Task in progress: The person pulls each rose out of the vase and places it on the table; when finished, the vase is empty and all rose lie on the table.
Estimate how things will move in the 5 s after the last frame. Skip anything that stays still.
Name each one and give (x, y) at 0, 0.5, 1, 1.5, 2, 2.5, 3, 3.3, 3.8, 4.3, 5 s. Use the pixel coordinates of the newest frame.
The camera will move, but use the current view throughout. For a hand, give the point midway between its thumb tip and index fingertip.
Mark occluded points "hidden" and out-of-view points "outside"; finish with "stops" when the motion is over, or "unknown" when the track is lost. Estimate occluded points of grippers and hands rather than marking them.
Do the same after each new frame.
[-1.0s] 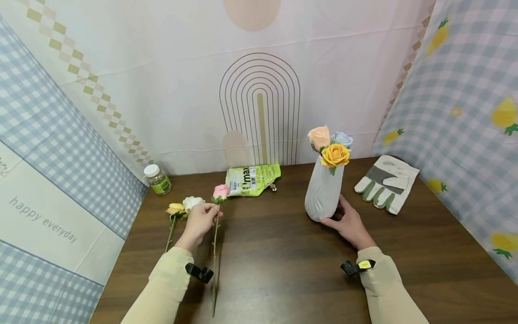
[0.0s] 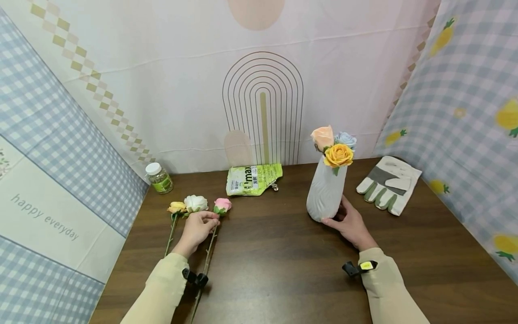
left hand: (220, 219) (217, 220) (219, 220) (221, 219) (220, 220) (213, 212) (244, 181) (280, 169) (317, 150) (325, 149) (332, 145)

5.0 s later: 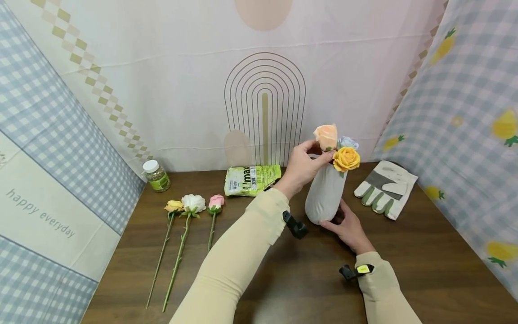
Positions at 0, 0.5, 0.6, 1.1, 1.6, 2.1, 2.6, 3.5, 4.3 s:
peach rose: (326, 137) (332, 135) (334, 133) (326, 128) (322, 129) (318, 127) (306, 109) (280, 91) (195, 128)
left hand: (333, 148) (333, 148) (334, 149) (332, 145) (330, 149) (328, 146) (318, 132) (299, 114) (219, 143)

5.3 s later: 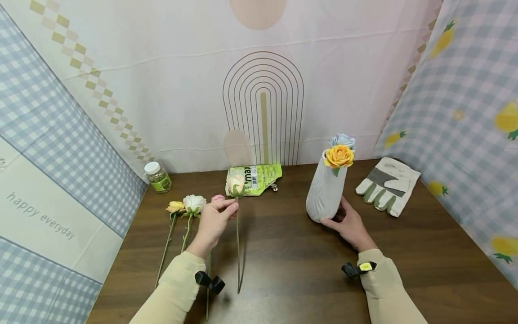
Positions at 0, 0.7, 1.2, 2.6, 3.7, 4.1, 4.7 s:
peach rose: (236, 184) (241, 205) stops
left hand: (239, 203) (242, 218) (240, 221) (242, 222) (300, 174) (332, 162) (339, 162)

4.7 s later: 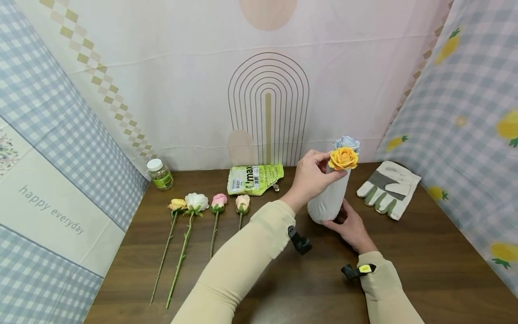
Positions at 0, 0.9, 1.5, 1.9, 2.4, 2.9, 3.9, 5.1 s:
yellow rose: (343, 158) (345, 149) (353, 155) (351, 154) (339, 141) (327, 140) (305, 124) (208, 144)
left hand: (343, 164) (347, 160) (351, 168) (350, 161) (340, 154) (335, 155) (319, 135) (230, 148)

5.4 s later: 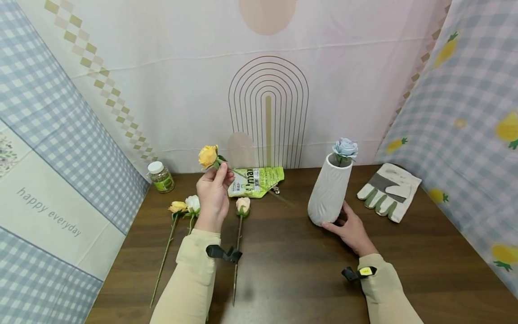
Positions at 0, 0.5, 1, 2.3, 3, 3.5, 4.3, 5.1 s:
yellow rose: (209, 157) (226, 163) (247, 176) (263, 200) (258, 202) (254, 201) (251, 201) (249, 201)
left hand: (229, 163) (238, 177) (253, 192) (267, 213) (263, 214) (259, 214) (256, 214) (256, 206)

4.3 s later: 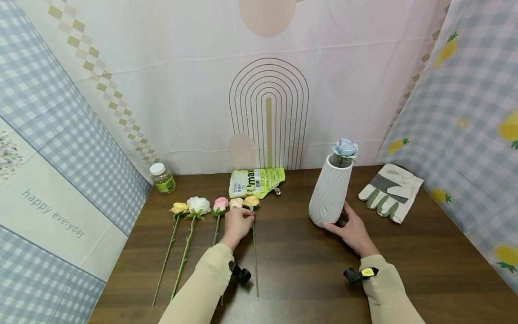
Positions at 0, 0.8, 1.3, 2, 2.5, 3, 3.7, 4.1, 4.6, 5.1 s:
light blue rose: (346, 148) (346, 148) (346, 148) (346, 148) (355, 151) (358, 155) (346, 139) (335, 144) (329, 143) (329, 138)
left hand: (257, 215) (257, 206) (308, 169) (345, 155) (349, 155) (351, 161) (343, 147) (337, 153) (333, 155) (332, 155)

